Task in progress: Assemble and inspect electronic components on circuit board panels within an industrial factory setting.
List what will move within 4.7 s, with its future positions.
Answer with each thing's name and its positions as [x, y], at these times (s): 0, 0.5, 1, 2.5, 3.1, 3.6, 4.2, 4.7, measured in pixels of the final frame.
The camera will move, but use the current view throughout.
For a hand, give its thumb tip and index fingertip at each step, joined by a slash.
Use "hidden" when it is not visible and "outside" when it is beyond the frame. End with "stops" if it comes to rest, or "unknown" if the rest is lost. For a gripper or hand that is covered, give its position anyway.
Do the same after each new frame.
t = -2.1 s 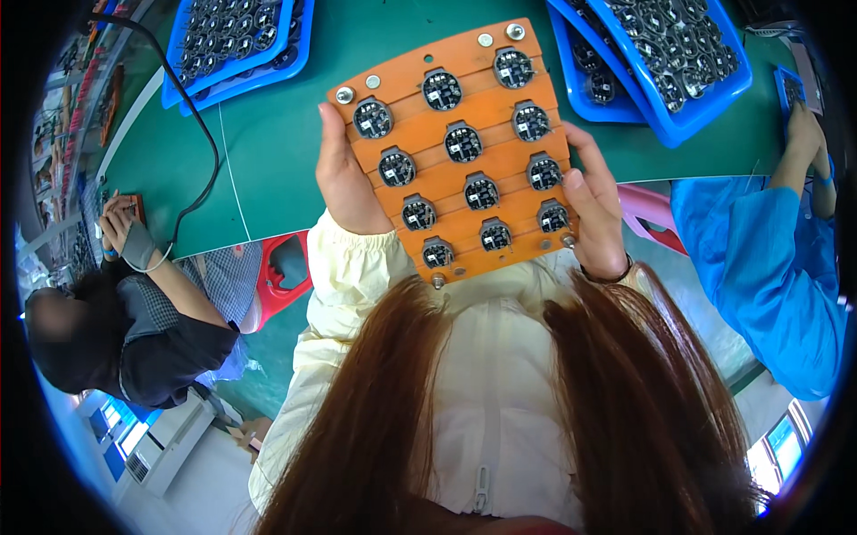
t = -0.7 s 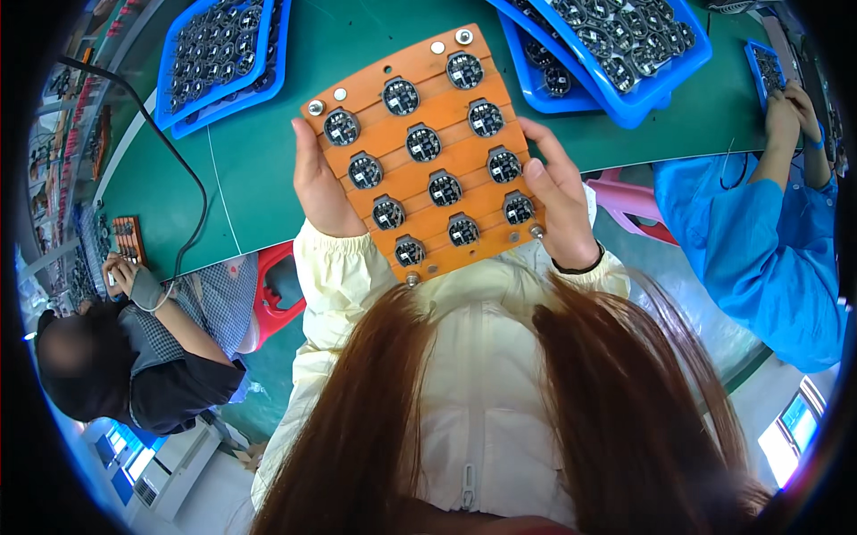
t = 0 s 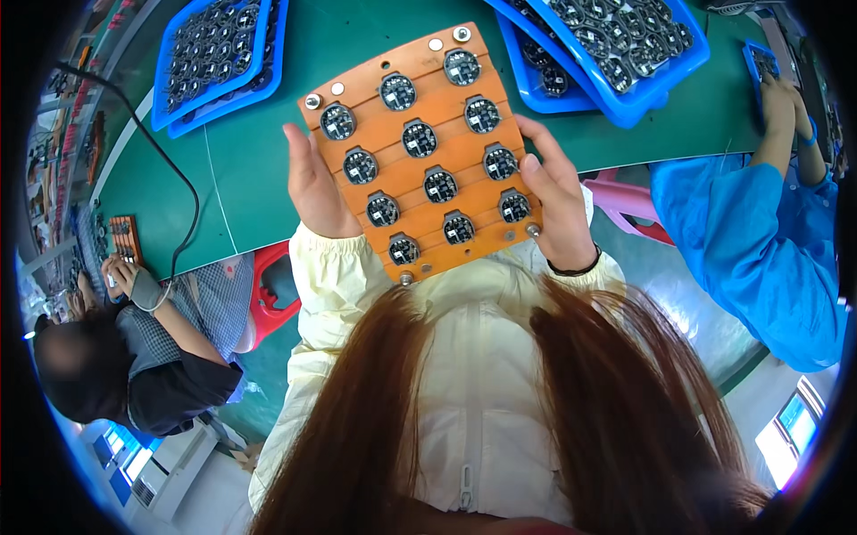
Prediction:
left hand: [288, 127]/[351, 89] [293, 125]/[350, 89] [291, 122]/[354, 80] [293, 123]/[350, 78] [295, 122]/[348, 75] [298, 121]/[350, 75] [296, 121]/[346, 75] [292, 124]/[339, 71]

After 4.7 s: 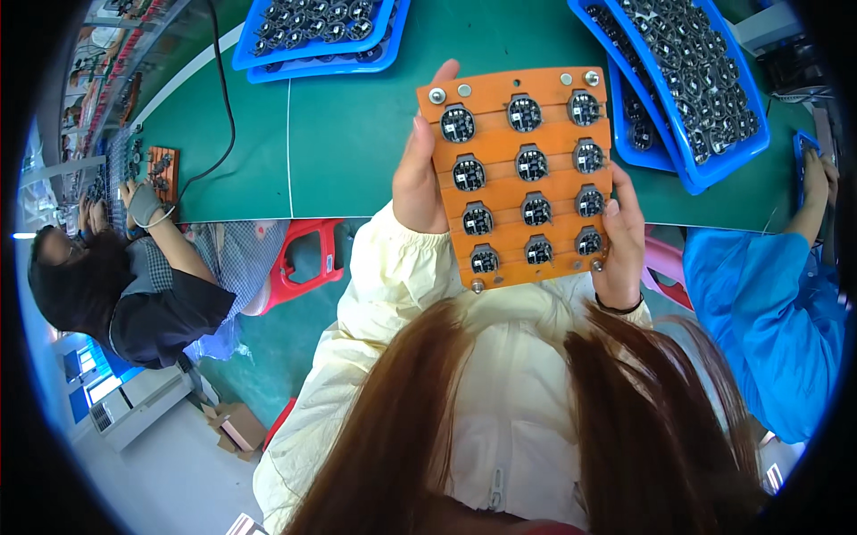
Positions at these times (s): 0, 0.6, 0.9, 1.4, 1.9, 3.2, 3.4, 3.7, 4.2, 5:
orange fixture board holding twelve round modules: [526, 181] [530, 185] [523, 178] [506, 178] [348, 163] [336, 140] stops
left hand: [416, 111]/[461, 73] [410, 96]/[480, 68] [368, 136]/[436, 95] [367, 240]/[326, 209] [332, 230]/[279, 227] [656, 139]/[660, 88] [658, 97]/[654, 52] [669, 65]/[654, 16] [621, 1]/outside [641, 25]/[625, 46]
right hand: [615, 197]/[596, 164] [614, 193]/[575, 162] [601, 205]/[572, 161] [519, 242]/[523, 186] [346, 211]/[343, 199] [719, 494]/[714, 494] [720, 508]/[713, 510] [720, 527]/[711, 531] unknown

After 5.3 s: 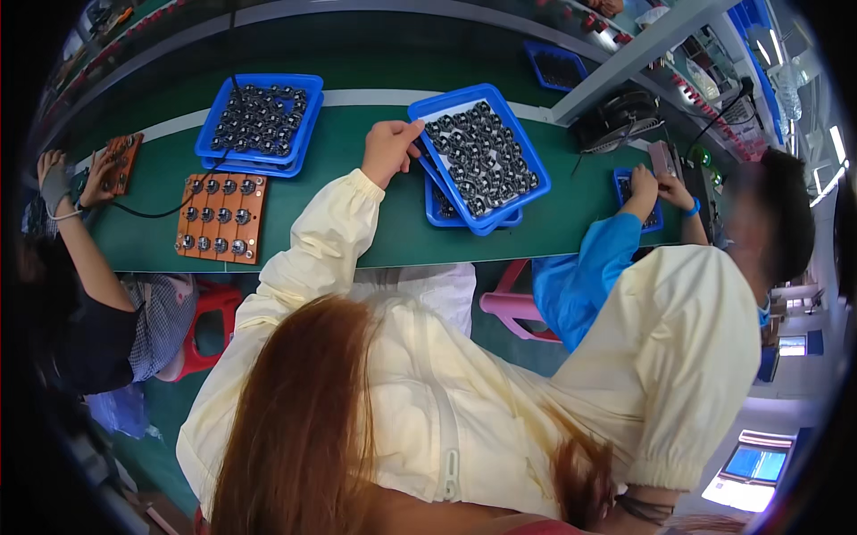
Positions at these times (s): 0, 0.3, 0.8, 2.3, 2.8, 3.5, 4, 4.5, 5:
blue tray of round modules with white liner: [479, 154] [481, 155] [482, 156] [481, 156] [490, 154] [514, 170] [565, 238] [536, 273] [538, 277]
blue tray of round modules with clear liner: [453, 181] [453, 181] [453, 181] [453, 181] [453, 181] [453, 181] [453, 181] [453, 181] [489, 157]
left hand: [422, 123]/[420, 140] [424, 119]/[417, 131] [415, 109]/[409, 115] [414, 102]/[412, 112] [415, 102]/[413, 111] [425, 125]/[429, 124] [486, 205]/[491, 191] [416, 113]/[405, 99] [409, 121]/[408, 125]
right hand: [614, 470]/[595, 491] [608, 464]/[589, 489] [608, 460]/[588, 489] [548, 244]/[538, 238] [521, 205]/[512, 208] [544, 226]/[537, 227] [594, 295]/[585, 294] [575, 321]/[564, 316] [571, 329]/[561, 326]

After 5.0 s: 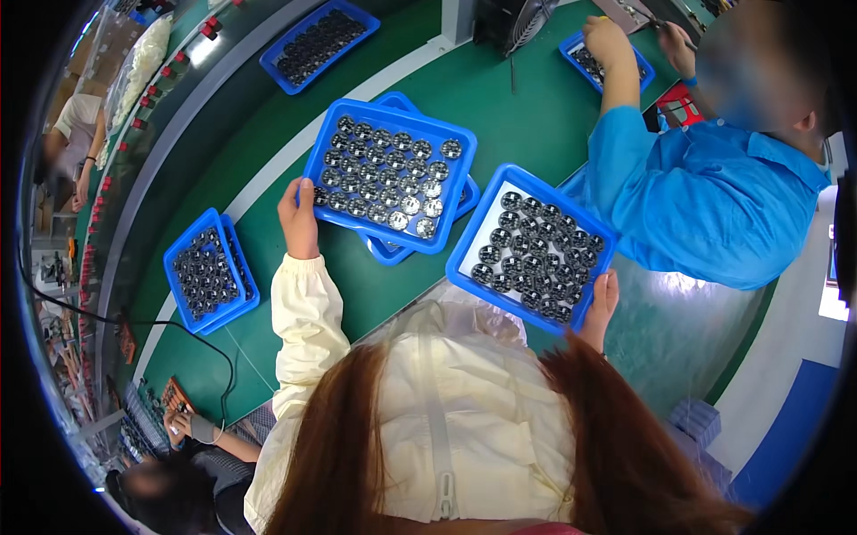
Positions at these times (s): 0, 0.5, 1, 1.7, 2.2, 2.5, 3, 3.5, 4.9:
blue tray of round modules with white liner: [533, 250] [534, 239] [524, 233] [527, 241] [525, 249] [521, 232] [506, 204] stops
blue tray of round modules with clear liner: [387, 174] [377, 183] [378, 188] [359, 215] [356, 259] [364, 264] [377, 270] [367, 259] [379, 223]
blue tray of round modules in rows on white liner: [319, 44] [319, 44] [319, 44] [319, 44] [319, 44] [319, 44] [319, 44] [319, 44] [251, 146]
left hand: [307, 180]/[314, 178] [291, 175]/[298, 171] [299, 162]/[308, 161] [290, 189]/[296, 186] [277, 216]/[285, 207] [285, 208]/[293, 200] [295, 210]/[299, 193] [295, 207]/[296, 193] [278, 194]/[282, 183]
right hand: [605, 275]/[594, 276] [595, 279]/[585, 278] [591, 276]/[582, 273] [595, 268]/[587, 259] [575, 259]/[569, 260] [572, 239]/[565, 237] [570, 195]/[567, 197] [364, 54]/[360, 40] [372, 155]/[351, 134]

